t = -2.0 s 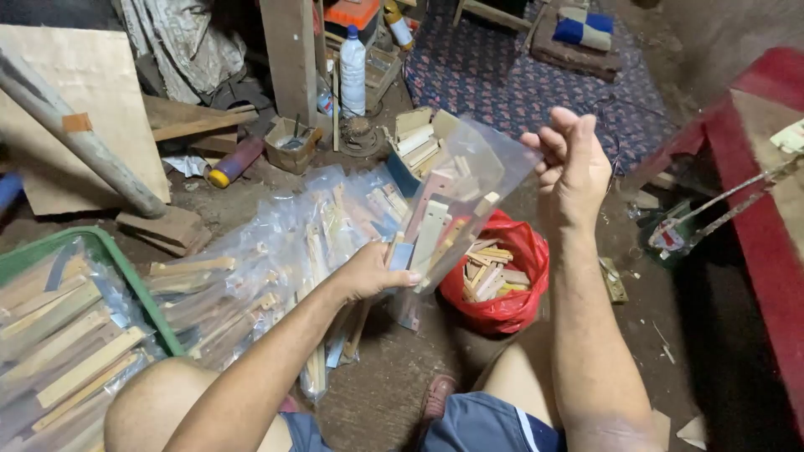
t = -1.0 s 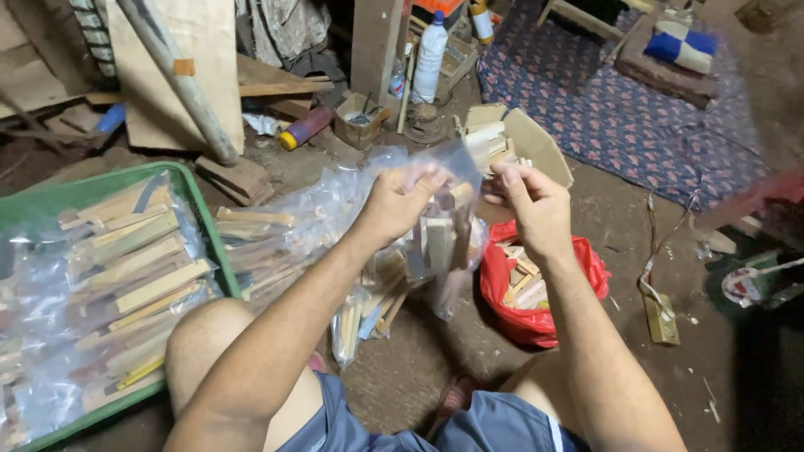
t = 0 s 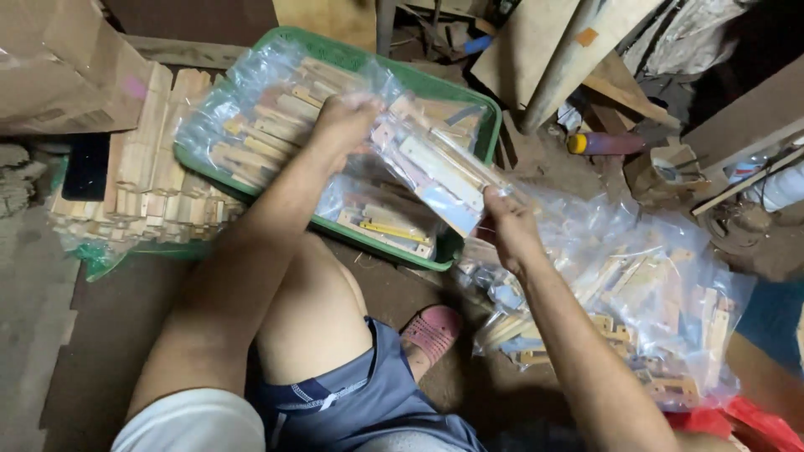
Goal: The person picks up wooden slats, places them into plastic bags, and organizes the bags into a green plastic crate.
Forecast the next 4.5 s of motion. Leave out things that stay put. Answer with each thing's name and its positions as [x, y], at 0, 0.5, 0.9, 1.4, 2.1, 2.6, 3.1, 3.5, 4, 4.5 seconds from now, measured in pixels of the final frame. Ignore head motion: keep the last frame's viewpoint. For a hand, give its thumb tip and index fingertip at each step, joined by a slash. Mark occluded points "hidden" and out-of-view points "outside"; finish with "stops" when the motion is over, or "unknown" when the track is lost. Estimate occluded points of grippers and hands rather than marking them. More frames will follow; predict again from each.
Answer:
clear plastic bag of wooden slats: [425, 161] [389, 203] [427, 240] stops
clear plastic bag of wooden slats: [666, 383] [666, 383] [666, 383] [666, 383] [666, 383] [716, 422] [711, 442] outside [669, 437] [650, 406]
left hand: [375, 99]/[375, 98] [331, 168]/[323, 166] [356, 167]/[325, 165] [628, 264]/[616, 245] [695, 322]/[686, 302] [762, 421]/[756, 420] outside [729, 446]/[713, 415] [700, 424]/[686, 403] [706, 410]/[692, 401]
right hand: [492, 191]/[485, 208] [433, 209]/[437, 222] [464, 260]/[471, 255] [739, 417]/[750, 418] [727, 397]/[728, 396] outside outside outside outside outside

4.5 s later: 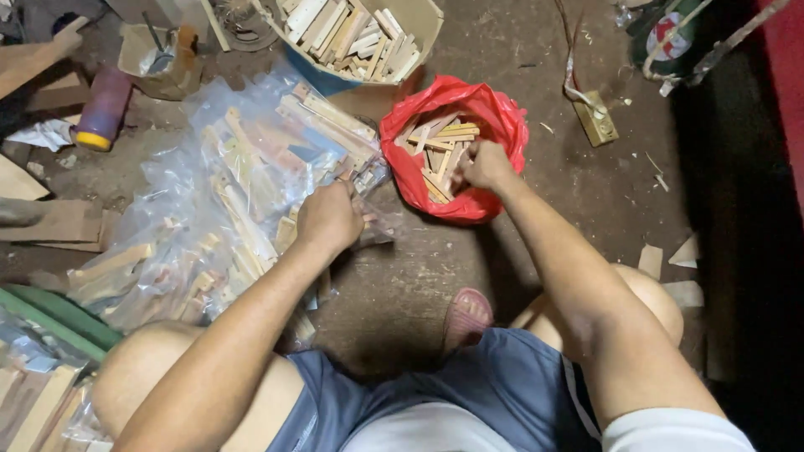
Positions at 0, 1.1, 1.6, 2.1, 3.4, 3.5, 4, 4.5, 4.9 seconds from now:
clear plastic bag of wooden slats: [368, 223] [375, 208] [400, 206] [404, 217] [387, 201] [390, 203] [389, 202] [402, 189] [414, 207]
pale wooden slat: hidden [461, 104] [465, 190] [447, 200] hidden hidden hidden hidden hidden
yellow wooden slat with holes: hidden hidden hidden hidden hidden hidden hidden [472, 115] [480, 180]
left hand: [362, 209]/[357, 209] [366, 191]/[364, 196] [395, 186]/[392, 193] [413, 190]/[413, 191] [381, 181]/[386, 180] [382, 181]/[385, 181] [377, 181]/[381, 183] [397, 176]/[401, 177] [417, 180]/[422, 178]
right hand: [458, 167]/[459, 169] [475, 134]/[468, 138] [497, 194]/[498, 181] [479, 199]/[481, 186] [469, 180]/[471, 174] [466, 193]/[467, 187] [437, 197]/[446, 200] [524, 108]/[521, 108] [545, 173]/[539, 166]

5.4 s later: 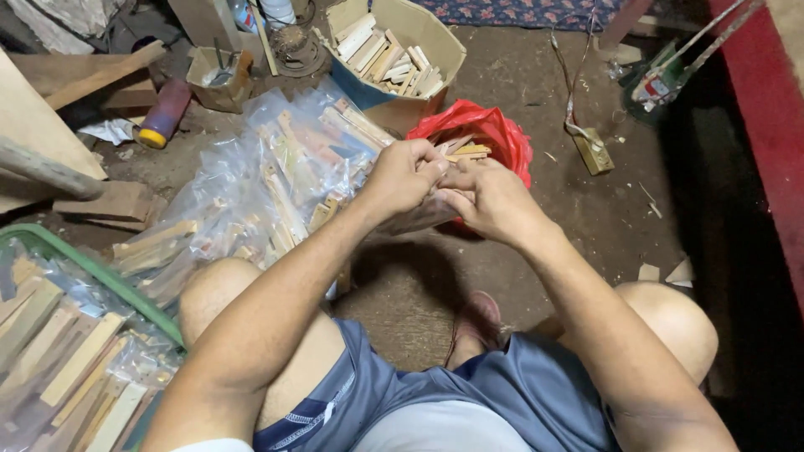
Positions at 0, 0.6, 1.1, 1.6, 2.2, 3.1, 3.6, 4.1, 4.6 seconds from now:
clear plastic bag of wooden slats: [421, 211] [508, 157] [565, 159] [564, 93] [580, 129] [586, 137] [590, 132] [551, 159] [472, 178]
yellow wooden slat with holes: hidden hidden [529, 160] [521, 98] [525, 135] [530, 147] [532, 154] [508, 179] hidden
left hand: [439, 165]/[443, 169] [452, 142]/[457, 150] [527, 235]/[519, 222] [516, 208]/[516, 185] [513, 187]/[518, 171] [506, 189]/[513, 178] [502, 191]/[508, 176] [500, 216]/[504, 195] [465, 121]/[468, 129]
right hand: [442, 196]/[438, 190] [555, 119]/[544, 98] [680, 46]/[673, 28] [551, 101]/[551, 104] [630, 76]/[628, 60] [673, 60]/[643, 96] [688, 55]/[636, 82] [609, 86]/[594, 108] [489, 153]/[484, 155]

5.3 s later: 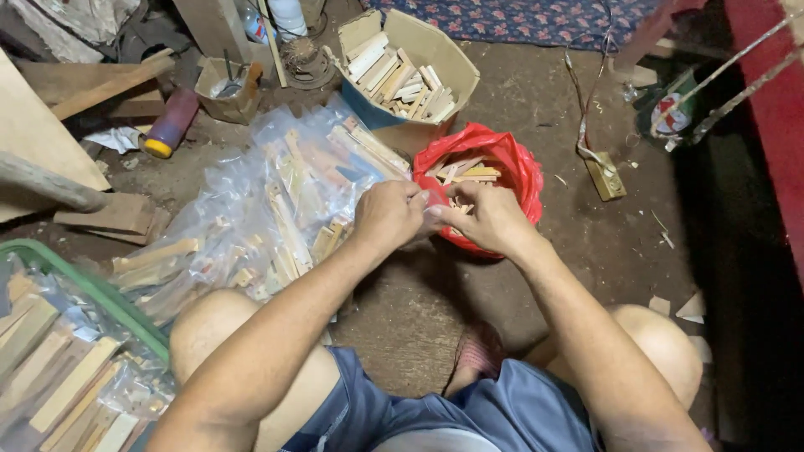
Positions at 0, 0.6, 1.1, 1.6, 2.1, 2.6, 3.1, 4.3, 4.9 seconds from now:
clear plastic bag of wooden slats: [430, 220] [393, 142] [404, 154] [425, 121] [413, 126] [417, 124] [403, 128] [400, 144] [403, 145]
left hand: [424, 199]/[424, 207] [374, 103]/[376, 95] [408, 124]/[391, 125] [411, 88]/[412, 84] [404, 99]/[402, 93] [401, 113]/[397, 106] [381, 112]/[387, 116] [390, 115]/[393, 113] [387, 114]/[391, 110]
right hand: [437, 216]/[449, 199] [416, 110]/[425, 111] [416, 125]/[423, 126] [447, 91]/[453, 97] [430, 83]/[437, 90] [438, 85]/[442, 97] [412, 114]/[429, 119] [413, 124]/[420, 115] [428, 141]/[425, 116]

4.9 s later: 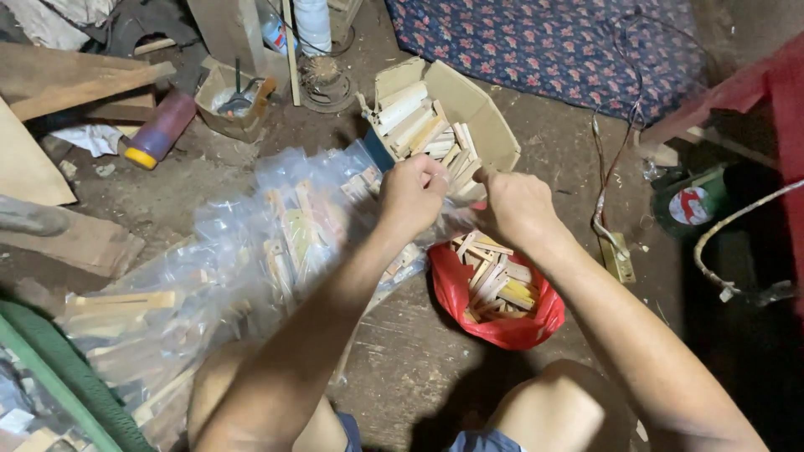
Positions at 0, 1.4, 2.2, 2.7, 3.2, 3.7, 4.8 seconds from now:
clear plastic bag of wooden slats: [452, 216] [448, 201] [445, 215] [560, 284] [517, 250] [466, 315] [515, 340]
yellow wooden slat with holes: hidden hidden hidden hidden [451, 307] [411, 352] [451, 361]
left hand: [445, 183]/[448, 178] [428, 173]/[433, 172] [429, 172]/[437, 167] [493, 315]/[464, 218] [473, 343]/[453, 297] [437, 393]/[422, 360] [435, 375]/[433, 346]
right hand: [480, 216]/[481, 186] [494, 115]/[498, 118] [440, 227]/[453, 181] [600, 246]/[593, 249] [505, 332]/[482, 318] [474, 334]/[464, 347] [674, 317]/[679, 316]

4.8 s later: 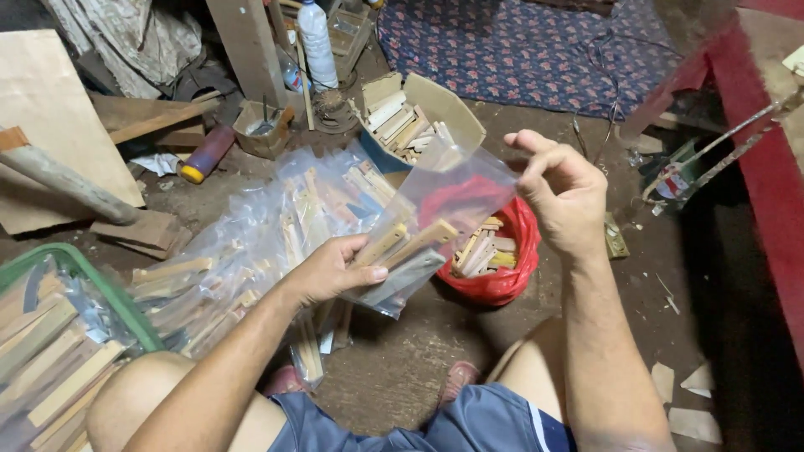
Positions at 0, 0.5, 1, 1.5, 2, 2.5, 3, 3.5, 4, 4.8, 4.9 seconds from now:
clear plastic bag of wooden slats: [427, 229] [377, 199] [397, 228] [334, 204] [282, 208] [282, 201] [179, 240] outside outside outside outside
yellow wooden slat with holes: [381, 247] [347, 223] [357, 245] [320, 251] [284, 257] [290, 253] [218, 281] [11, 445] outside outside outside
left hand: [382, 276]/[383, 261] [372, 250]/[374, 237] [377, 273]/[369, 264] [307, 190]/[310, 174] [191, 155]/[216, 146] [187, 157]/[210, 148] [43, 206]/[74, 188] outside outside outside outside
right hand: [513, 175]/[524, 179] [393, 226]/[401, 216] [461, 153]/[452, 149] [363, 284]/[364, 269] [356, 278]/[354, 258] [344, 263]/[346, 236] [288, 253]/[292, 252] [107, 361]/[100, 350] [26, 381]/[42, 357] outside outside

